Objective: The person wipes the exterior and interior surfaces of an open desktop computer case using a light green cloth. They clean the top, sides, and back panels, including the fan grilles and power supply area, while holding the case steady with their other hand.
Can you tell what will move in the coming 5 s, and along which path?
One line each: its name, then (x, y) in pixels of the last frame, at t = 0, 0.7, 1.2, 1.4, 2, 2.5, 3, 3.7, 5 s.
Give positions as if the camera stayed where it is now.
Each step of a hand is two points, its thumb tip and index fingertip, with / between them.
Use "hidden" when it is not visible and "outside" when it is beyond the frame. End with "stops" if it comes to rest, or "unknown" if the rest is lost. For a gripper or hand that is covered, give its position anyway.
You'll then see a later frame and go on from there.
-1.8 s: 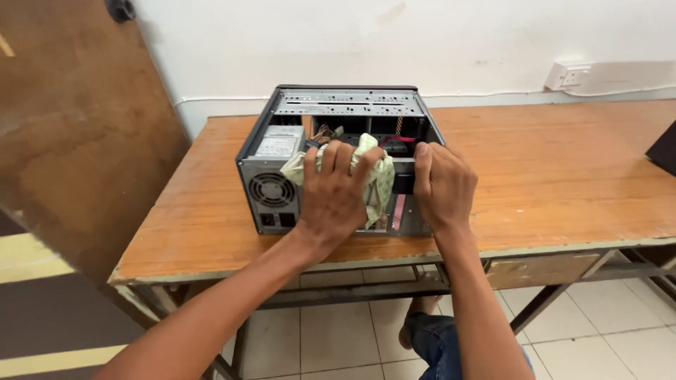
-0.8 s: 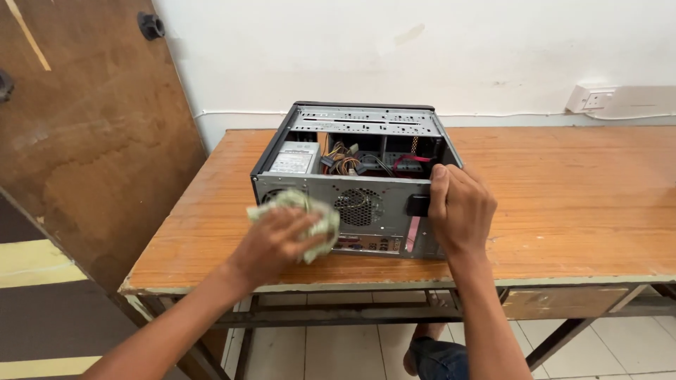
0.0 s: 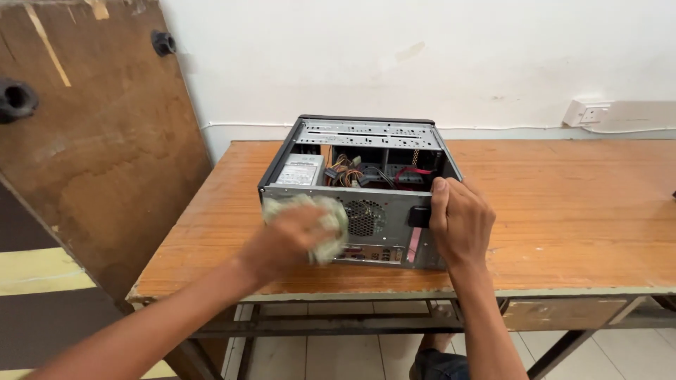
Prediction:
light green checkered cloth: (315, 222) (340, 226) (349, 223) (348, 197) (372, 206) (382, 233) (346, 252) (359, 274) (262, 252)
left hand: (329, 223)/(336, 216) (354, 239)/(366, 246) (365, 227)/(362, 218) (368, 202)/(363, 196) (387, 227)/(386, 221) (385, 246)/(402, 257) (354, 270)/(367, 267) (383, 280)/(386, 263) (275, 268)/(271, 253)
right hand: (446, 181)/(446, 213) (442, 180)/(443, 205) (443, 180)/(441, 204) (443, 180)/(443, 207) (446, 182)/(444, 202) (445, 181)/(436, 204) (446, 179)/(442, 209) (455, 180)/(439, 199) (455, 180)/(441, 200)

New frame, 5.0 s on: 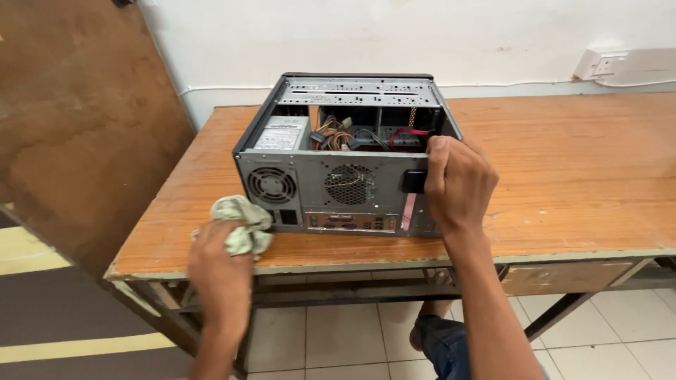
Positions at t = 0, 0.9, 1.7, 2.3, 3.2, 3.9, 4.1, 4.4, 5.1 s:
light green checkered cloth: (239, 225) (258, 229) (219, 224) (348, 235) (372, 250) (198, 171) (247, 165) (249, 219) (263, 214)
left hand: (253, 241)/(248, 226) (274, 245)/(263, 225) (232, 250)/(230, 227) (355, 252)/(357, 229) (380, 266)/(384, 238) (212, 181)/(188, 142) (244, 200)/(245, 155) (229, 241)/(252, 195) (241, 238)/(263, 231)
right hand: (444, 138)/(429, 162) (445, 141)/(431, 162) (443, 137)/(434, 164) (437, 138)/(441, 170) (436, 141)/(422, 156) (440, 137)/(425, 158) (440, 136)/(424, 153) (441, 137)/(426, 155) (440, 134)/(433, 167)

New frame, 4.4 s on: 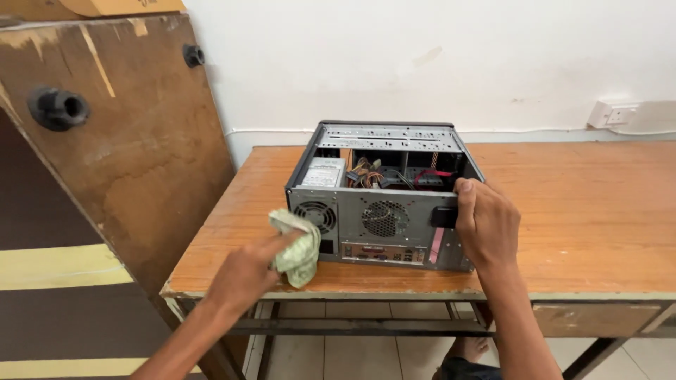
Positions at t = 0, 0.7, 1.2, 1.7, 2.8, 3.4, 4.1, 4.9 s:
light green checkered cloth: (296, 246) (308, 242) (311, 227) (312, 197) (313, 245) (319, 226) (316, 209) (314, 225)
left hand: (278, 265)/(299, 225) (288, 263)/(307, 257) (318, 249)/(314, 232) (345, 184)/(325, 184) (342, 233)/(327, 227) (343, 213)/(331, 201) (342, 195)/(329, 186) (337, 213)/(330, 196)
right hand: (470, 179)/(455, 194) (469, 177)/(462, 205) (468, 176)/(457, 194) (467, 175)/(460, 198) (461, 174)/(465, 204) (467, 173)/(457, 193) (467, 175)/(463, 204) (460, 172)/(461, 203)

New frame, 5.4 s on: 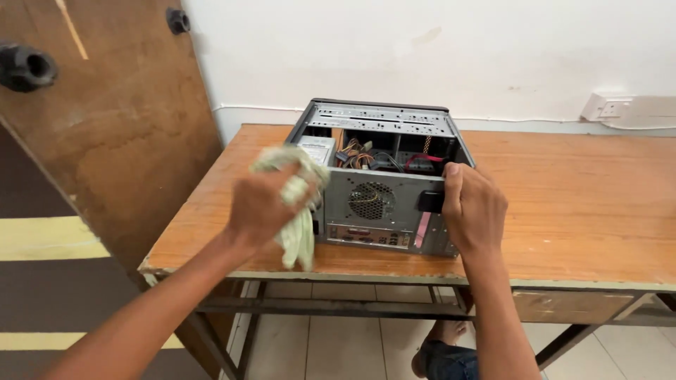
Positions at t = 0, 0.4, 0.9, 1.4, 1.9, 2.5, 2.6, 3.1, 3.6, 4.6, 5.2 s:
light green checkered cloth: (296, 197) (291, 190) (307, 199) (385, 181) (332, 205) (369, 194) (364, 171) (370, 222) (339, 204) (421, 235) (363, 223)
left hand: (316, 182)/(308, 169) (322, 188)/(311, 172) (328, 188)/(319, 189) (435, 199)/(424, 168) (386, 176)/(349, 192) (414, 178)/(387, 181) (402, 198)/(392, 175) (374, 219)/(397, 205) (367, 234)/(379, 212) (211, 134)/(239, 133) (281, 147)/(294, 166)
right hand: (458, 164)/(454, 193) (457, 163)/(448, 184) (456, 166)/(450, 195) (457, 165)/(450, 192) (425, 163)/(432, 192) (421, 164)/(425, 178) (424, 162)/(426, 180) (410, 165)/(418, 156) (330, 229)/(333, 199) (452, 162)/(450, 139) (395, 170)/(397, 160)

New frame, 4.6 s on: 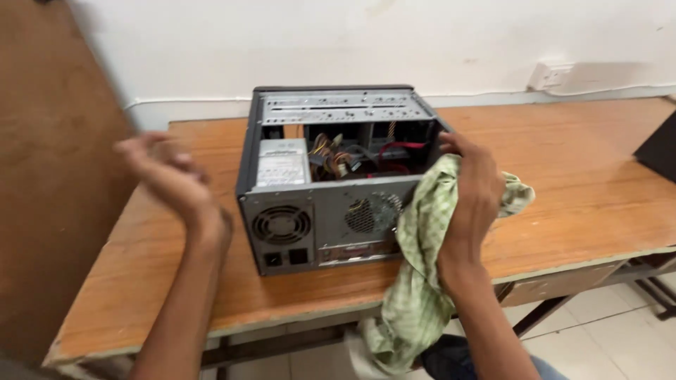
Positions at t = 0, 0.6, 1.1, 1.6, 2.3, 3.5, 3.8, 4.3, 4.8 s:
light green checkered cloth: (428, 248) (362, 246) (432, 254) (402, 258) (430, 246) (444, 112) (427, 108) (479, 212) (495, 235)
left hand: (129, 150)/(171, 143) (228, 153)/(248, 174) (223, 154)/(248, 178) (222, 155)/(251, 177) (226, 159)/(246, 183) (253, 170)/(263, 179) (245, 160)/(256, 169) (266, 156)/(275, 165) (262, 173)/(268, 187)
right hand: (453, 161)/(448, 134) (391, 177)/(395, 165) (485, 155)/(482, 149) (426, 190)/(411, 146) (485, 159)/(478, 164) (417, 92)/(415, 116) (416, 89)/(410, 103) (443, 122)/(432, 135) (454, 151)/(445, 159)

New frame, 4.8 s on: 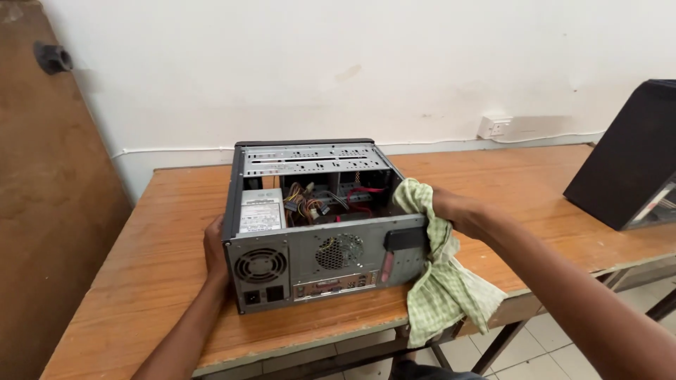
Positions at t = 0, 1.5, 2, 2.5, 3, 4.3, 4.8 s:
light green checkered cloth: (441, 269) (443, 277) (450, 262) (444, 267) (445, 258) (456, 269) (469, 261)
left hand: (235, 216)/(241, 229) (232, 235)/(234, 246) (233, 233)/(232, 248) (243, 236)/(243, 242) (241, 232)/(238, 243) (235, 242)/(243, 241) (239, 239)/(251, 239)
right hand: (402, 196)/(398, 203) (410, 207)/(403, 207) (425, 243)/(427, 214) (413, 248)/(416, 219) (420, 243)/(447, 224) (479, 247)/(485, 226) (474, 270)/(476, 254)

